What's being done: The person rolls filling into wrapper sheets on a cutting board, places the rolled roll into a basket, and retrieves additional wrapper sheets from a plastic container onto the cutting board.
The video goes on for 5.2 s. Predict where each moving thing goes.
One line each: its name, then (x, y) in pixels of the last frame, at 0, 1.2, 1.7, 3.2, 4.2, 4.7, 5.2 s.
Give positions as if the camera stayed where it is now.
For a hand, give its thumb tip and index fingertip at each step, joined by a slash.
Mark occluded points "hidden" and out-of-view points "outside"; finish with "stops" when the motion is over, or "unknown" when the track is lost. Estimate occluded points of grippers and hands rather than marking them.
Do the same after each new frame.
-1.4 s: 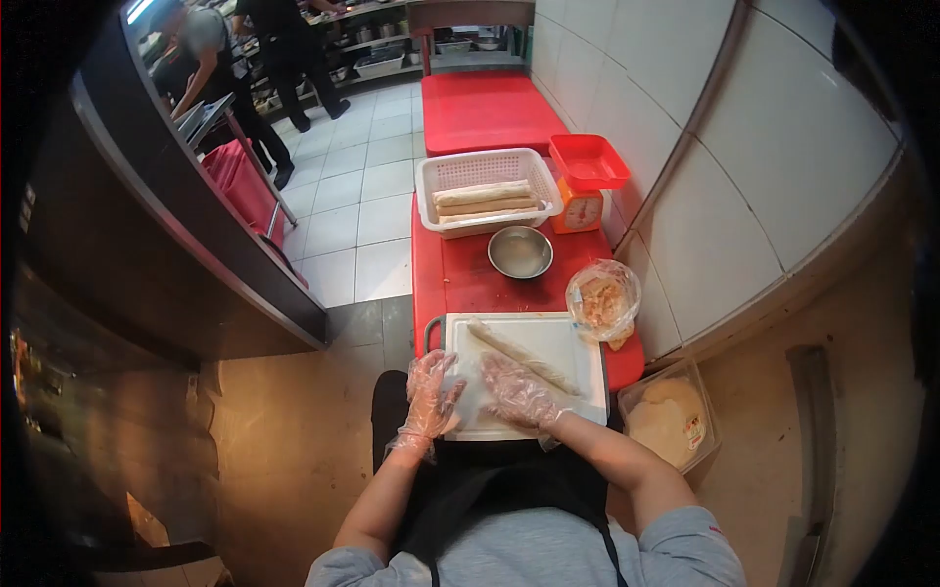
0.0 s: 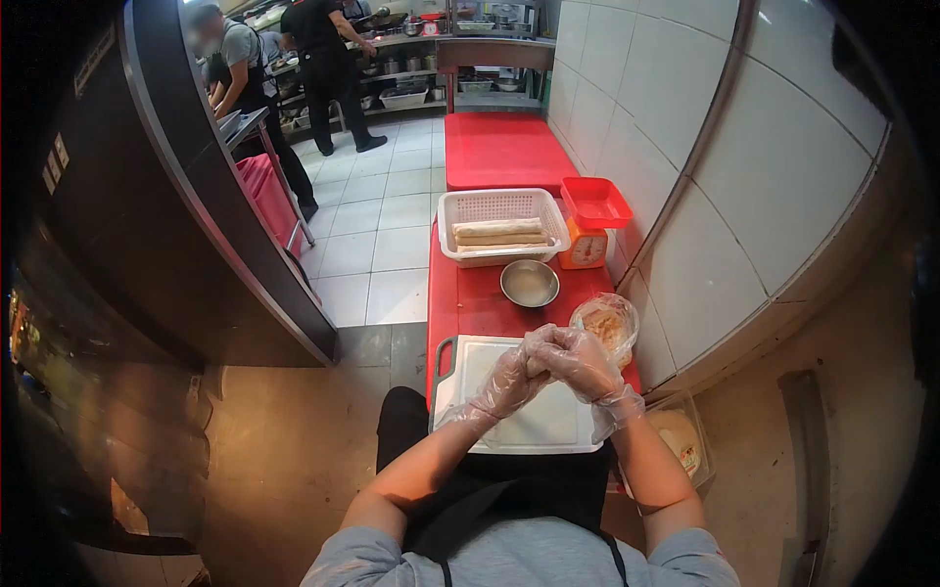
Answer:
rolled spring roll: (540, 361) (541, 363) (540, 362) (539, 370) (562, 403) stops
left hand: (560, 371)/(563, 348) (548, 367)/(546, 321) (548, 363)/(548, 330) (527, 331)/(522, 295) (537, 364)/(554, 352) (539, 347)/(541, 346) (541, 373)/(541, 357)
right hand: (533, 350)/(533, 356) (539, 373)/(532, 360) (537, 375)/(533, 368) (520, 361)/(515, 343) (544, 386)/(526, 395) (537, 394)/(520, 399) (531, 393)/(521, 397)

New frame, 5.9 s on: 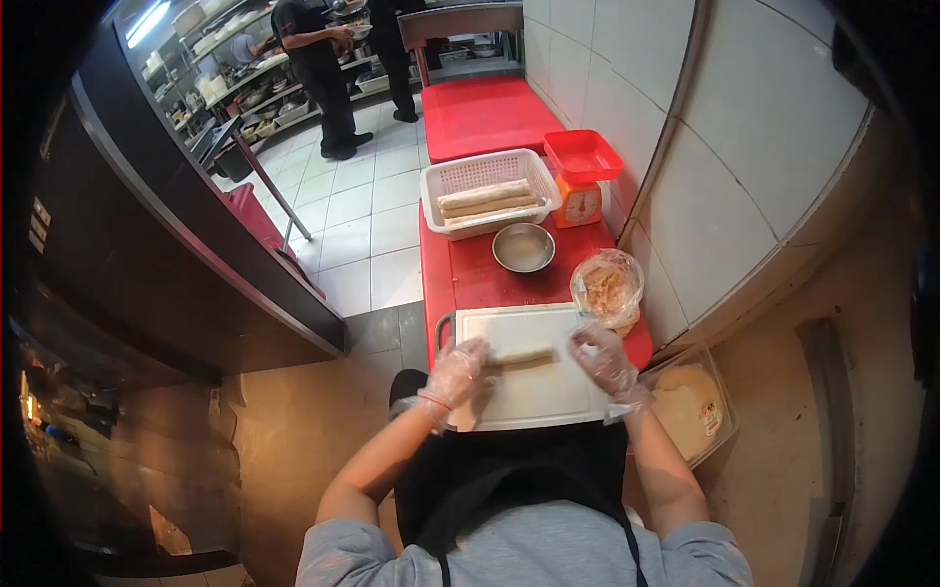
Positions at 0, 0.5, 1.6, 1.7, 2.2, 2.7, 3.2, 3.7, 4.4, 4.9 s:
rolled spring roll: (511, 357) (509, 342) (512, 350) (512, 348) (526, 348) (531, 356) (489, 196) (489, 203) (498, 205) (497, 204)
left hand: (489, 382)/(487, 342) (499, 351)/(506, 335) (485, 358)/(483, 339) (482, 358)/(482, 339) (502, 360)/(501, 343) (531, 364)/(530, 356) (485, 209)/(480, 202) (521, 229)/(517, 199) (484, 213)/(484, 200) (506, 222)/(491, 195)
right hand: (573, 348)/(573, 337) (533, 349)/(528, 334) (542, 363)/(543, 346) (540, 362)/(542, 344) (554, 362)/(555, 349) (580, 329)/(578, 324) (556, 335)/(560, 335) stops

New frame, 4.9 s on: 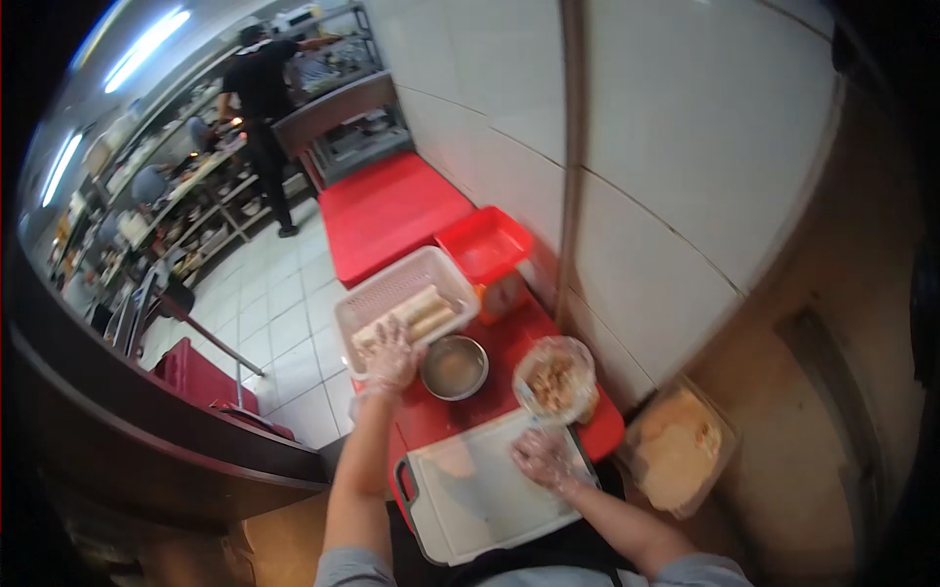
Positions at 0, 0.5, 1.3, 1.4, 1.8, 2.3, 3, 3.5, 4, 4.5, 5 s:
clear plastic container lid: (680, 448) (680, 448) (680, 448) (680, 448) (680, 448) (684, 442) (660, 431) (577, 433) (581, 450) (588, 455) (616, 466)
spare ragged wrapper sheet: (674, 464) (674, 464) (660, 466) (659, 465) (661, 467) (675, 461) (640, 469) (539, 488) (543, 500) (553, 502) (585, 504)
round white wrapper sheet: hidden hidden hidden hidden hidden hidden (693, 442) (693, 442) (688, 443) (680, 445) (747, 425)
left hand: (425, 349)/(403, 321) (441, 435)/(428, 408) (661, 492)/(676, 477) (650, 489)/(663, 473) (648, 478)/(654, 465) (649, 477)/(647, 467) (615, 481)/(615, 470) (519, 507)/(502, 481) (516, 516)/(507, 484) (527, 516)/(519, 486) (550, 513)/(547, 490)
right hand: (514, 452)/(518, 451) (662, 453)/(665, 447) (701, 475)/(711, 475) (701, 475)/(709, 475) (655, 505)/(679, 484) (674, 500)/(683, 481) (712, 472)/(709, 470) (657, 475)/(656, 464) (664, 475)/(663, 462) (703, 441)/(701, 445) (770, 416)/(765, 417)

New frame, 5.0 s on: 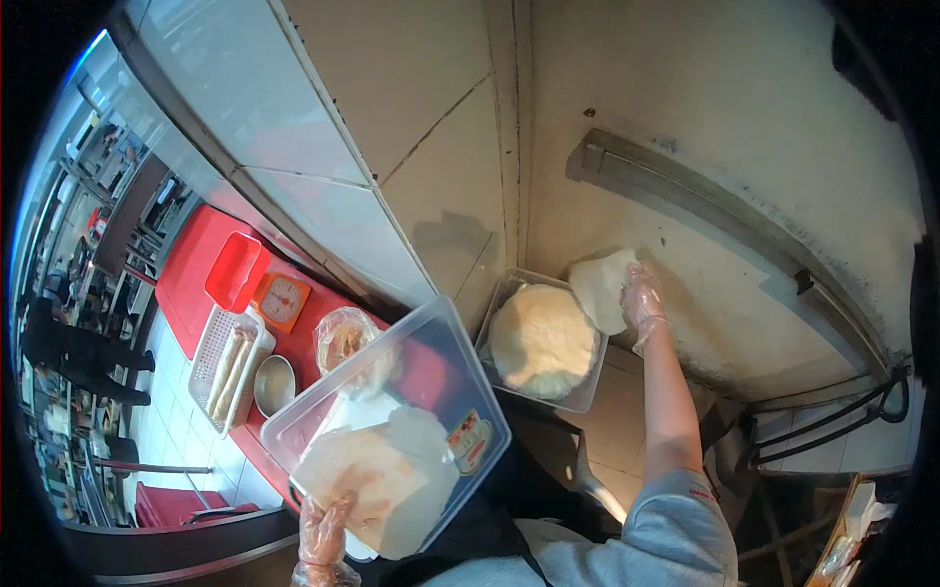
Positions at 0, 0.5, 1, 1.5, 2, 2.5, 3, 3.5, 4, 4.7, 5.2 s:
clear plastic container lid: (389, 427) (544, 368) (529, 376) (513, 385) stops
spare ragged wrapper sheet: (378, 477) (540, 391) stops
round white wrapper sheet: (604, 289) (651, 301) (422, 390) (344, 500) (342, 494) (345, 484) (356, 489) (347, 502) (341, 508) (287, 494) (335, 494)
left hand: (347, 497)/(343, 474) (512, 392)/(518, 378) (416, 405)/(461, 391) (291, 516)/(324, 491) (334, 493)/(334, 493) (340, 488)/(338, 489) (355, 489)/(357, 490) (316, 503)/(329, 495) (338, 522)/(334, 529) (296, 520)/(289, 517) (348, 526)/(345, 508)
right hand: (629, 267)/(626, 269) (683, 284)/(692, 270) (475, 345)/(469, 339) (404, 455)/(402, 451) (359, 495)/(343, 495) (367, 483)/(349, 480) (353, 500)/(340, 498) (363, 497)/(340, 493) (340, 460)/(310, 435) (354, 451)/(347, 454) (378, 500)/(365, 499)

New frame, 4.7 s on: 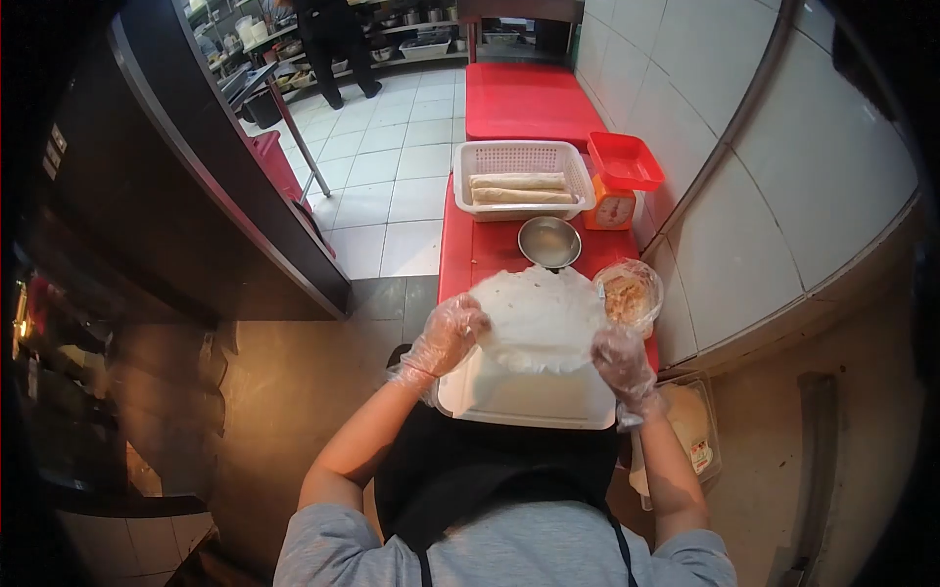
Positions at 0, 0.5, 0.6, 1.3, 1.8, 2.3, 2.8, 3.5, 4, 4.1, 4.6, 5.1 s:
round white wrapper sheet: (538, 318) (537, 358) stops
left hand: (478, 332)/(483, 325) (480, 379)/(497, 367) (482, 381)/(497, 372) (472, 363)/(480, 359) (484, 377)/(486, 375) (487, 382)/(493, 378) (488, 387)/(497, 378) (488, 383)/(507, 376) (474, 387)/(490, 380) (470, 387)/(486, 378) (522, 355)/(514, 321) (491, 393)/(490, 321)
right hand: (596, 355)/(598, 352) (529, 392)/(522, 381) (518, 390)/(509, 373) (513, 405)/(502, 397) (513, 395)/(512, 387) (513, 395)/(514, 375) (512, 395)/(512, 376) (515, 390)/(510, 371) (513, 390)/(506, 373) (510, 394)/(505, 370) (557, 358)/(573, 330) (614, 302)/(625, 285)

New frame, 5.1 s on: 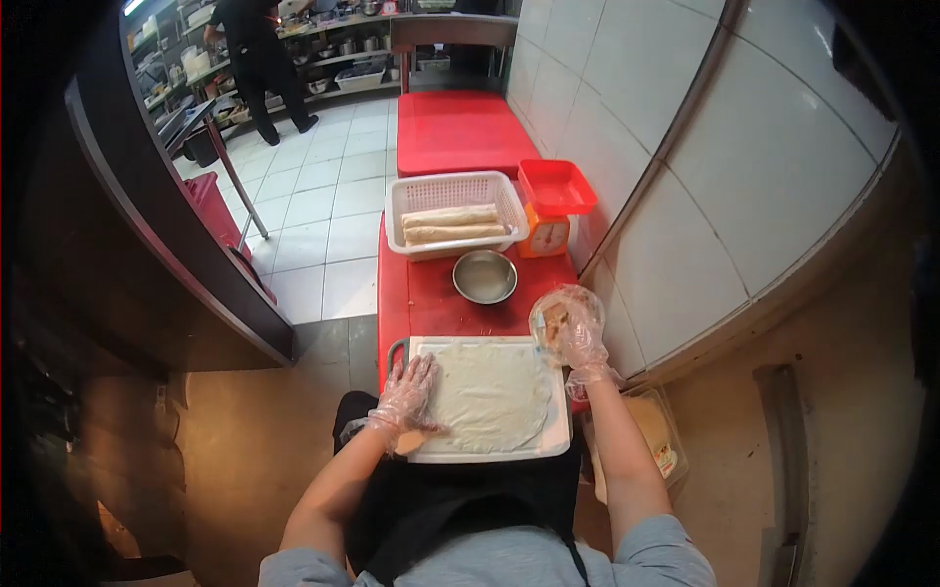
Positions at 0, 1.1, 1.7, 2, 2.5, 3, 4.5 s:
clear plastic bag of filling: (566, 323) (567, 318) (590, 324) (585, 310) (559, 312) stops
lump of pinkish filling: hidden hidden hidden hidden (570, 332) (470, 355) (547, 188)
right hand: (556, 329)/(565, 311) (547, 316)/(569, 302) (575, 306)/(569, 304) (571, 294)/(581, 283) (557, 311)/(563, 307) (481, 356)/(467, 334) (507, 382)/(507, 369)

